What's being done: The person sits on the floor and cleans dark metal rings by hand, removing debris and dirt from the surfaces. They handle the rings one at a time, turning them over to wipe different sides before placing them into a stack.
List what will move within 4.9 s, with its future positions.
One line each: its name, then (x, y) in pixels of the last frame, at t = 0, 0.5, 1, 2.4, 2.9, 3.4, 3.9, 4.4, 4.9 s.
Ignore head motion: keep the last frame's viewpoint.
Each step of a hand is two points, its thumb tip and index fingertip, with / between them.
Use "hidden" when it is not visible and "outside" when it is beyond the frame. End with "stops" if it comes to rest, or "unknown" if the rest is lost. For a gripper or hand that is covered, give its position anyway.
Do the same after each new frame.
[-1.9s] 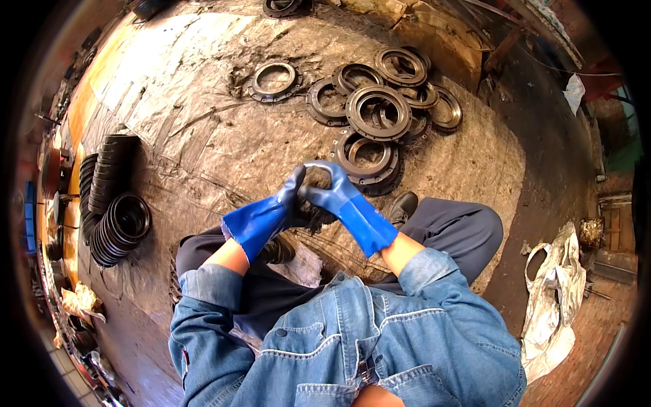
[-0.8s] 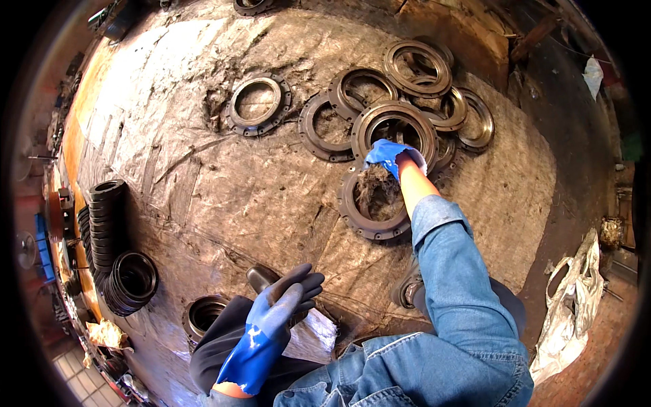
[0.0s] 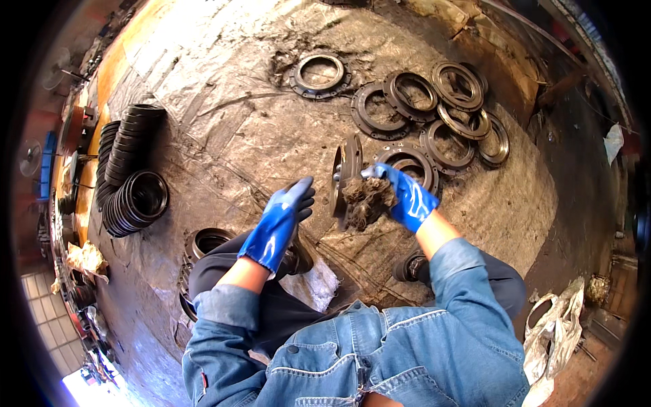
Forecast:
dirty wad of cotton waste rag: (366, 200) (334, 229) (390, 235) (342, 194) (333, 186) (323, 198) (339, 181) (339, 212) (403, 199)
dark metal flanged ring: (346, 178) (345, 202) (349, 204) (336, 177) (340, 177) (343, 174) (338, 178) (344, 184) (370, 215)
left hand: (306, 179)/(308, 181) (327, 197)/(315, 191) (344, 181)/(333, 182) (317, 157)/(316, 173) (310, 160)/(306, 174) (317, 152)/(315, 170) (311, 158)/(306, 174) (337, 172)/(323, 177) (348, 218)/(345, 202)
right hand: (380, 186)/(363, 170) (341, 215)/(333, 204) (393, 212)/(398, 212) (341, 207)/(341, 192) (341, 173)/(329, 176) (327, 211)/(320, 198) (339, 180)/(343, 174) (346, 207)/(339, 205) (413, 197)/(412, 185)

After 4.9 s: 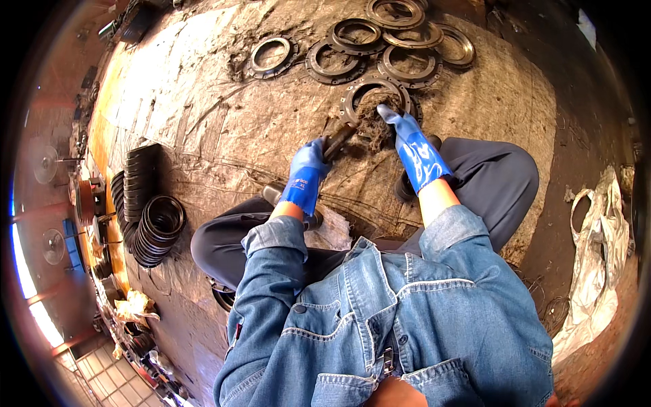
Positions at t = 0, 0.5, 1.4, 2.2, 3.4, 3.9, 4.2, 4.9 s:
dirty wad of cotton waste rag: (374, 120) (332, 131) (335, 167) (337, 125) (333, 134) (327, 167) (343, 127) (341, 152)
dark metal flanged ring: (340, 140) (331, 151) (319, 139) (322, 135) (314, 139) (319, 131) (323, 132) (324, 142)
left hand: (331, 158)/(325, 146) (302, 125)/(312, 130) (293, 120)/(314, 122) (298, 112)/(312, 127) (299, 113)/(307, 131) (294, 113)/(303, 131) (298, 111)/(306, 129) (317, 131)/(314, 143)
right hand: (382, 114)/(377, 105) (331, 115)/(332, 125) (341, 161)/(344, 158) (348, 123)/(342, 111) (345, 128)/(343, 124) (343, 163)/(334, 160) (347, 125)/(346, 121) (357, 154)/(355, 147)

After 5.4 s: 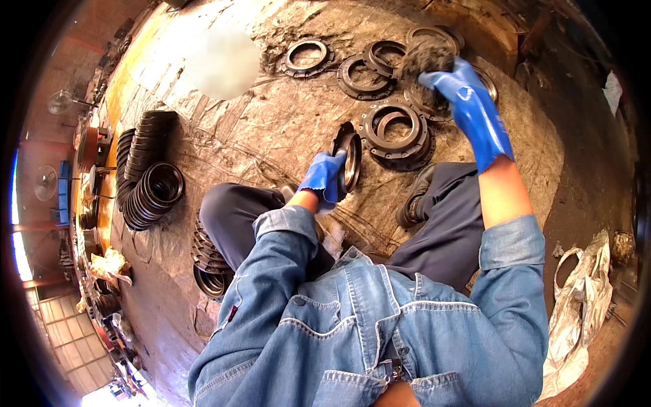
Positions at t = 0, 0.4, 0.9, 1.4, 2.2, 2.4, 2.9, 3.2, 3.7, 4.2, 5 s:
dirty wad of cotton waste rag: (427, 63) (428, 65) (430, 72) (428, 82) (450, 72) (455, 66) (470, 68) (501, 83) (497, 94) (470, 85) (340, 140)
dark metal flanged ring: (347, 160) (339, 159) (231, 160) (229, 210) (226, 212) (225, 213) (230, 204) (233, 199) stops
dark metal flanged ring: (394, 128) (394, 128) (394, 128) (394, 128) (394, 128) (394, 128) (394, 128) (394, 128) (391, 139) (377, 109) (322, 149)
left hand: (347, 150)/(337, 161) (340, 136)/(337, 137) (225, 143)/(231, 153) (215, 200)/(222, 205) (215, 211)/(203, 217) (210, 215)/(200, 221) (216, 99)/(218, 103) (383, 146)/(374, 125) (403, 152)/(399, 145) (376, 121)/(370, 117) (301, 121)/(309, 135)
right hand: (418, 73)/(430, 67) (432, 80)/(435, 63) (435, 83)/(437, 66) (440, 94)/(438, 75) (457, 79)/(457, 67) (457, 73)/(456, 62) (483, 57)/(477, 47) (527, 83)/(518, 68) (530, 99)/(517, 94) (511, 88)/(498, 81) (350, 144)/(345, 132)

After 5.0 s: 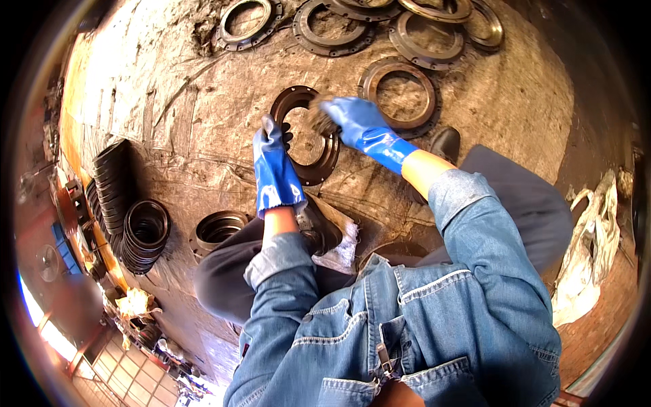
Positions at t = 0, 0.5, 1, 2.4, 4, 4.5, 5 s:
dirty wad of cotton waste rag: (323, 116) (328, 124) (315, 137) (332, 158) (395, 108) (331, 109) (342, 133)
dark metal flanged ring: (304, 135) (302, 134) (306, 130) (309, 131) (348, 143) (325, 144) (310, 141)
left hand: (266, 114)/(282, 121) (272, 109)/(281, 117) (276, 113)/(282, 128) (275, 107)/(284, 120) (321, 135)/(321, 113) (295, 119)/(320, 130) (266, 123)/(298, 123)
right hand: (338, 119)/(327, 104) (327, 128)/(327, 119) (318, 142)/(314, 143) (329, 153)/(327, 136) (384, 135)/(408, 111) (326, 119)/(314, 116) (350, 128)/(337, 123)

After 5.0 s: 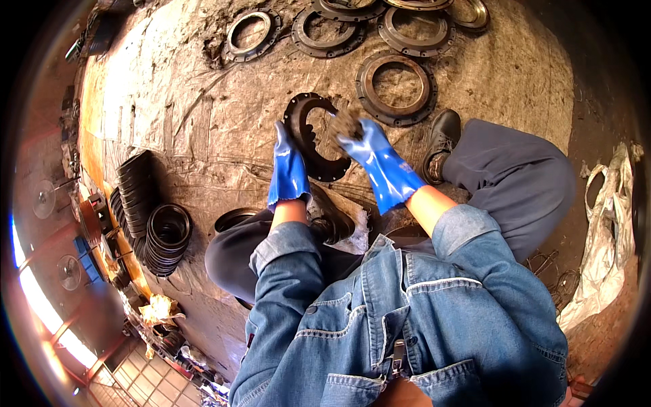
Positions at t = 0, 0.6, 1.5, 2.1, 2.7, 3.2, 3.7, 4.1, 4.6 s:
dirty wad of cotton waste rag: (344, 124) (346, 107) (368, 44) (406, 18) (429, 23) (423, 19) (441, 4) outside (513, 8)
dark metal flanged ring: (317, 136) (321, 129) (335, 131) (239, 145) (232, 208) (239, 219) (237, 226) (237, 217) (237, 217)
left hand: (274, 121)/(304, 120) (283, 115)/(308, 125) (334, 118)/(332, 132) (226, 140)/(232, 137) (215, 202)/(223, 203) (224, 213)/(220, 220) (226, 224)/(215, 234) (213, 227)/(210, 239) (271, 89)/(265, 86)
right hand: (350, 118)/(339, 116) (346, 93)/(341, 93) (380, 28)/(371, 14) (420, 6)/outside (448, 13)/(427, 7) (441, 6)/outside outside outside outside

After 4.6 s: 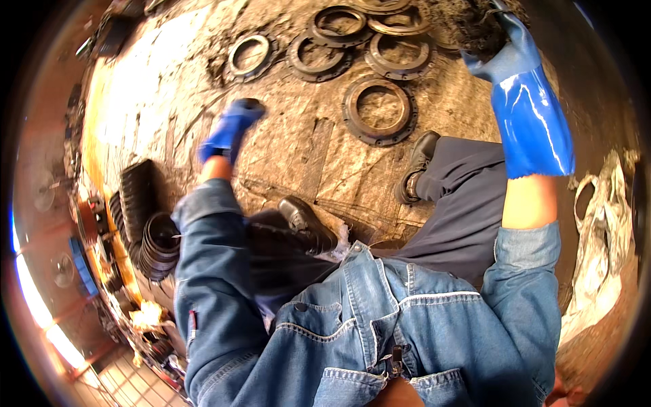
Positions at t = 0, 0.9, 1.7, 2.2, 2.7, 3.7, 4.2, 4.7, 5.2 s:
dirty wad of cotton waste rag: (478, 25) (442, 37) (374, 47) (324, 129) (282, 128) (301, 123) (309, 161) (312, 166) (368, 116)
dark metal flanged ring: (378, 110) (371, 115) (315, 146) (296, 147) (289, 149) (293, 149) (290, 148) (296, 146) (304, 154)
left hand: (264, 110)/(260, 107) (389, 139)/(384, 137) (300, 129)/(304, 134) (260, 129)/(279, 135) (254, 135)/(271, 141) (259, 132)/(272, 142) (256, 131)/(268, 140) (263, 127)/(279, 137) (304, 150)/(290, 145)
right hand: (495, 10)/outside (508, 35)/(486, 29) (389, 39)/(386, 37) (322, 128)/(324, 124) (285, 118)/(287, 114) (319, 131)/(318, 121) (312, 159)/(310, 159) (318, 165)/(317, 160) (369, 115)/(375, 112)

